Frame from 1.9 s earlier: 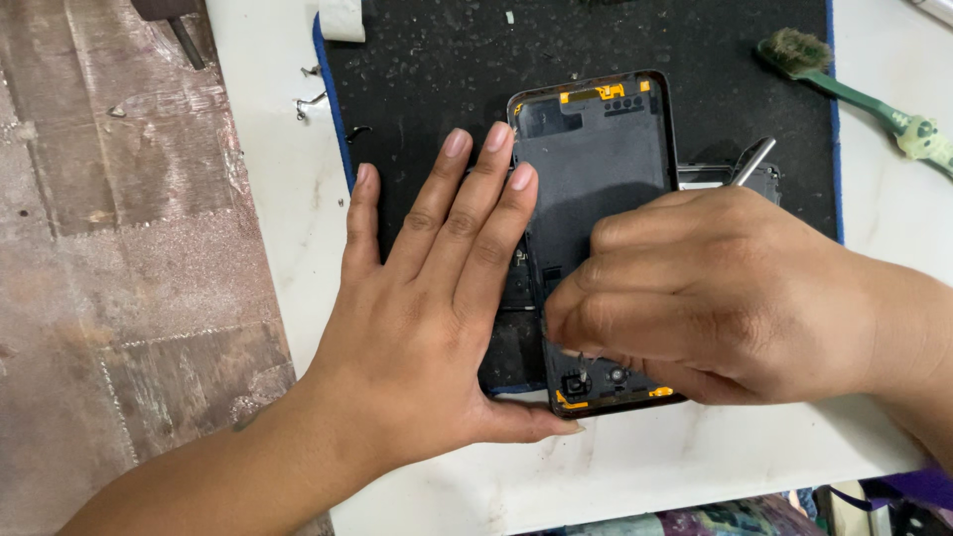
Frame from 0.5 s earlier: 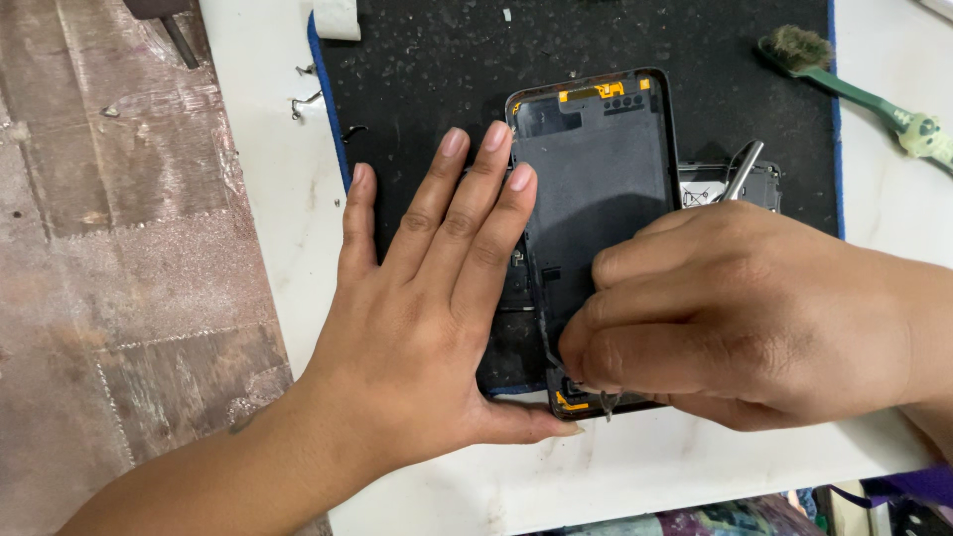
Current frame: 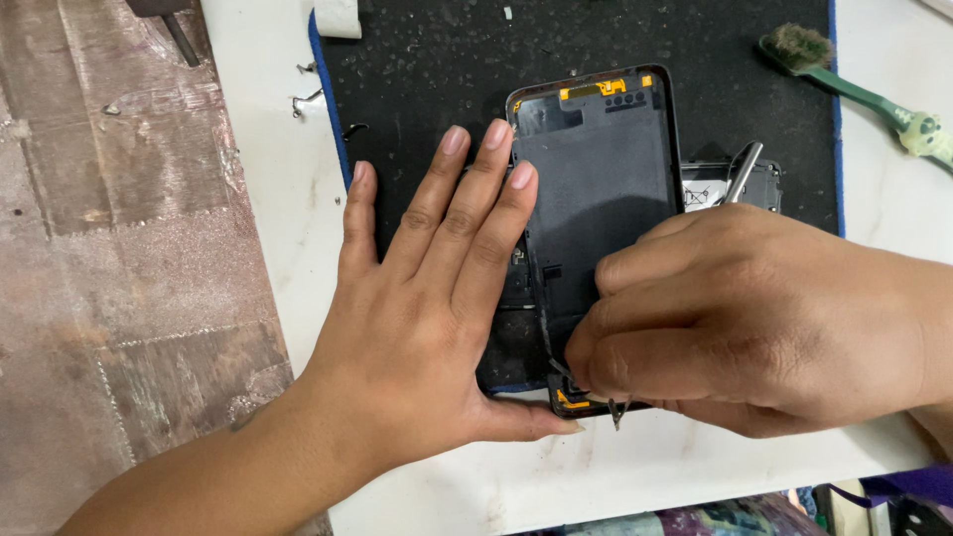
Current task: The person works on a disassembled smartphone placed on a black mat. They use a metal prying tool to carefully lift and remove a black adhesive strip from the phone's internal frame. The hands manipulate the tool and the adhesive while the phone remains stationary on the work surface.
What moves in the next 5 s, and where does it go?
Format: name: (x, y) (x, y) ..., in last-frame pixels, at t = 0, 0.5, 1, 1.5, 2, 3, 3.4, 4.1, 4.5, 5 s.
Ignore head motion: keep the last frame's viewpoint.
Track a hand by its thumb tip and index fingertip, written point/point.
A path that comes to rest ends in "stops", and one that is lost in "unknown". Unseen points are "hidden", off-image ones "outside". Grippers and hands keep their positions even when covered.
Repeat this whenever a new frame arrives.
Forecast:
black phone back cover: (600, 238) (619, 212) (589, 184) (589, 182) (586, 181) (583, 180) (579, 197) (588, 183) stops
metal prying tool: (713, 226) (713, 225) (713, 219) (714, 221) (716, 220) (720, 225) (665, 340) (690, 286) (688, 260) (752, 214)
black adhesive strip: (549, 350) (557, 351) (553, 324) (548, 324) (552, 329) (588, 362) (581, 314) (543, 239) (552, 204) (520, 245)
left hand: (565, 444)/(513, 175) (570, 414)/(558, 194) (578, 395)/(566, 223) (572, 394)/(578, 233) (572, 393)/(577, 235) (567, 387)/(575, 232) (570, 402)/(560, 217) (484, 262)/(478, 240) (413, 204)/(374, 90) (494, 265)/(472, 241)
right hand: (628, 404)/(596, 377) (619, 390)/(601, 370) (617, 353)/(596, 328) (619, 360)/(595, 345) (624, 370)/(597, 349) (638, 387)/(617, 360) (639, 335)/(632, 315) (600, 269)/(596, 220) (613, 228)/(576, 186) (596, 260)/(537, 212)

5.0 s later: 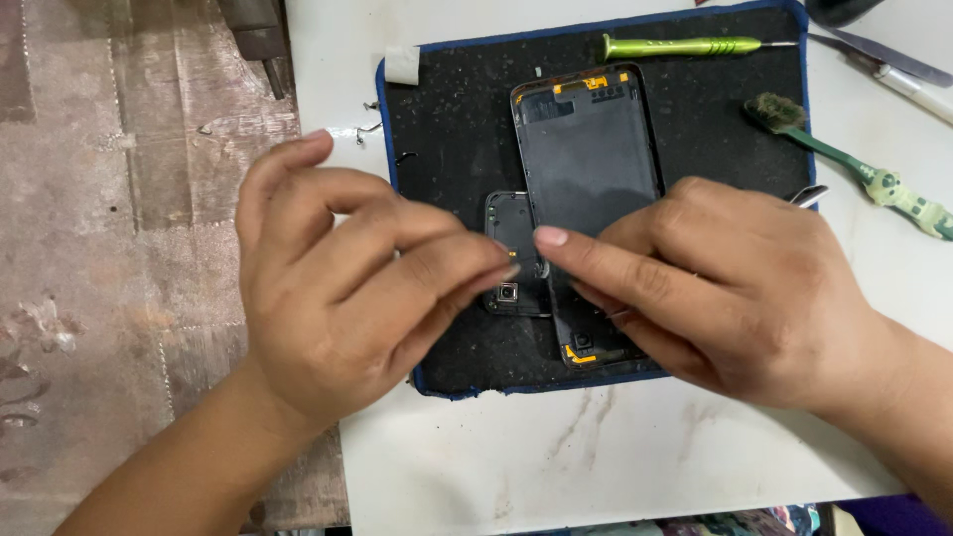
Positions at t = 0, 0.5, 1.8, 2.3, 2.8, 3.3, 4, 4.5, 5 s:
metal prying tool: (730, 246) hidden (710, 268) (698, 278) (692, 277) (693, 273) (694, 270) (694, 266) (685, 258)
black adhesive strip: (533, 265) (358, 108) (358, 137) stops
left hand: (510, 280)/(493, 259) (302, 153)/(330, 127) (568, 394)/(554, 257) (564, 376)/(554, 253) stops
right hand: (598, 282)/(551, 235) (642, 205)/(635, 107) (608, 342)/(589, 324) (594, 351)/(574, 328) (589, 354)/(573, 329) (595, 352)/(572, 326) (597, 348)/(575, 325) (609, 356)/(581, 326) (606, 343)/(574, 323)

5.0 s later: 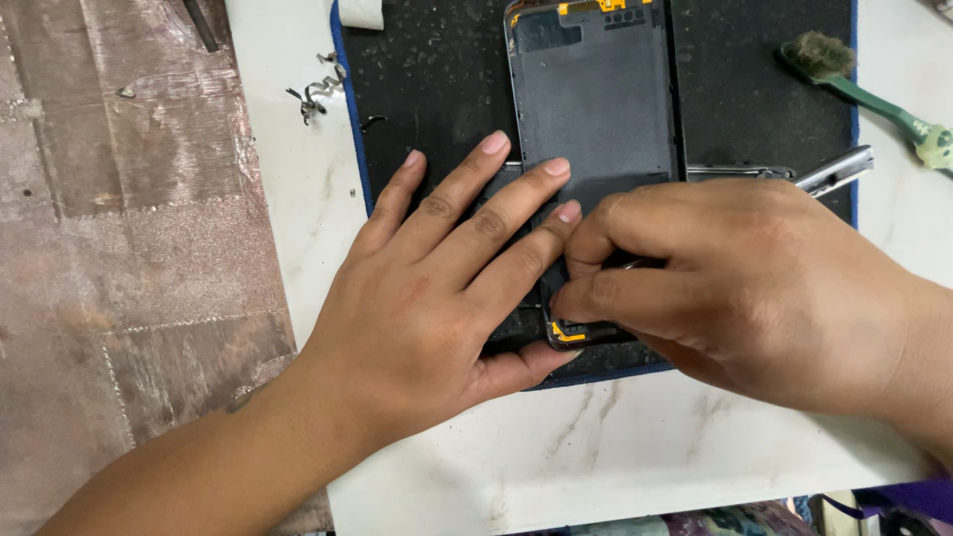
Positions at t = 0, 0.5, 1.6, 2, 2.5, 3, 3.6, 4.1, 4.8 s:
metal prying tool: (718, 229) (723, 229) (728, 230) (723, 233) (727, 236) (735, 238) (724, 228) (723, 230) (726, 246)
right hand: (620, 325)/(585, 305) (623, 324)/(584, 300) (612, 329)/(584, 300) (618, 330)/(580, 307) (617, 322)/(585, 300) (575, 336)/(593, 309) (626, 326)/(585, 300) (625, 337)/(574, 306) (585, 348)/(573, 319)

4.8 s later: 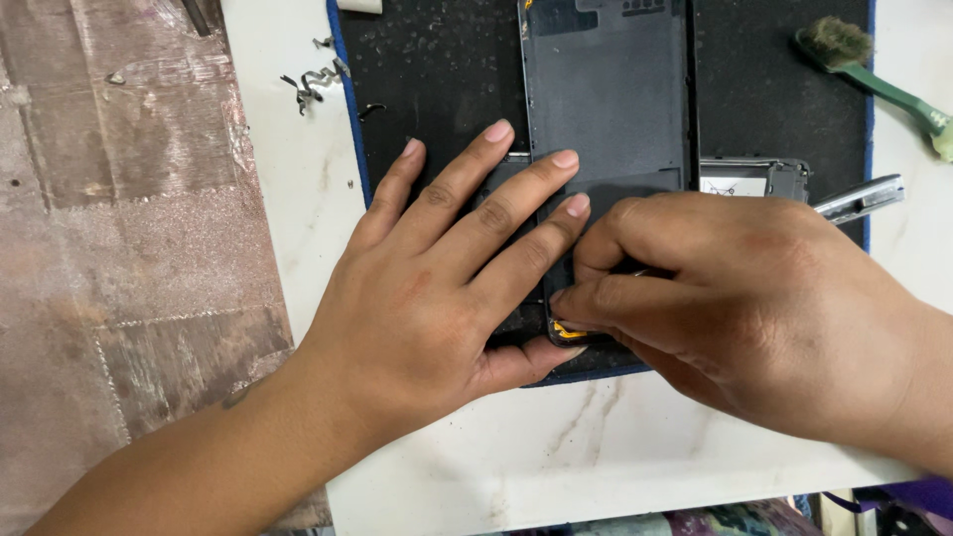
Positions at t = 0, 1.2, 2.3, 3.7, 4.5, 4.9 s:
metal prying tool: (736, 241) (729, 238) (731, 243) (724, 238) (714, 237) (710, 239)
right hand: (590, 343)/(578, 314) (582, 333)/(593, 312) (599, 350)/(583, 311) (600, 351)/(596, 334) (618, 368)/(602, 341) (634, 373)/(614, 355)

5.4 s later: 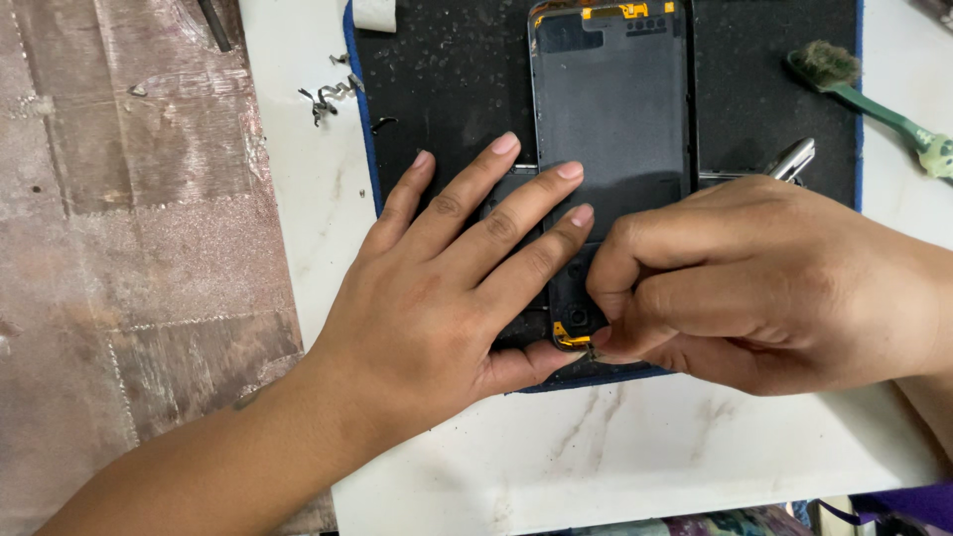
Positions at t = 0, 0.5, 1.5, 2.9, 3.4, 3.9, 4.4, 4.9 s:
black phone back cover: (615, 171) (617, 171) (631, 172) (695, 257) (686, 259) (693, 262) (708, 258) (708, 258)
metal prying tool: (710, 238) (708, 237) (895, 219) hidden (782, 198) (774, 209) stops
black adhesive strip: (587, 350) (589, 346) (534, 222) (534, 222) (534, 222) (534, 222) (538, 224) (541, 231)
left hand: (574, 367)/(580, 223) (573, 366)/(580, 223) (551, 355)/(583, 244) (571, 366)/(544, 170) (568, 376)/(526, 145) (571, 390)/(505, 113) (570, 381)/(521, 124) (572, 376)/(527, 129)
right hand: (630, 373)/(628, 354) (635, 369)/(631, 350) (763, 328)/(722, 301) (670, 250)/(610, 216) (594, 208)/(592, 179) (596, 224)/(584, 185) (598, 248)/(576, 211) (571, 251)/(579, 220)

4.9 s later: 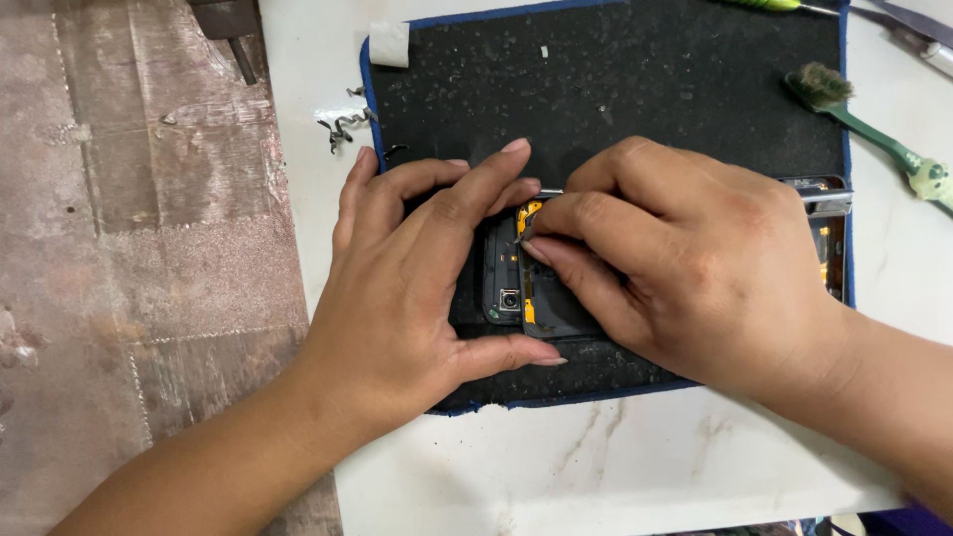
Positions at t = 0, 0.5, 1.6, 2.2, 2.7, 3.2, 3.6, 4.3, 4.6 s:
metal prying tool: (730, 211) (712, 220) (724, 219) (725, 218) (720, 214) (696, 232) (700, 236) (687, 228) (698, 226)
black adhesive strip: (524, 238) (530, 253) (536, 279) (541, 291) (545, 301) (549, 275) (548, 273) (539, 278) (533, 264)
left hand: (557, 379)/(509, 145) (558, 375)/(532, 170) (559, 371)/(535, 177) (555, 370)/(536, 178) (553, 372)/(535, 182) (549, 364)/(527, 273) (551, 377)/(517, 289) (539, 338)/(519, 279) (544, 361)/(531, 236)
right hand: (552, 258)/(557, 228) (556, 258)/(572, 239) (574, 294)/(605, 271) (592, 311)/(599, 288) (594, 320)/(606, 295) (572, 295)/(584, 264) (571, 289)/(578, 255) (559, 303)/(576, 255) (558, 294)/(573, 258)

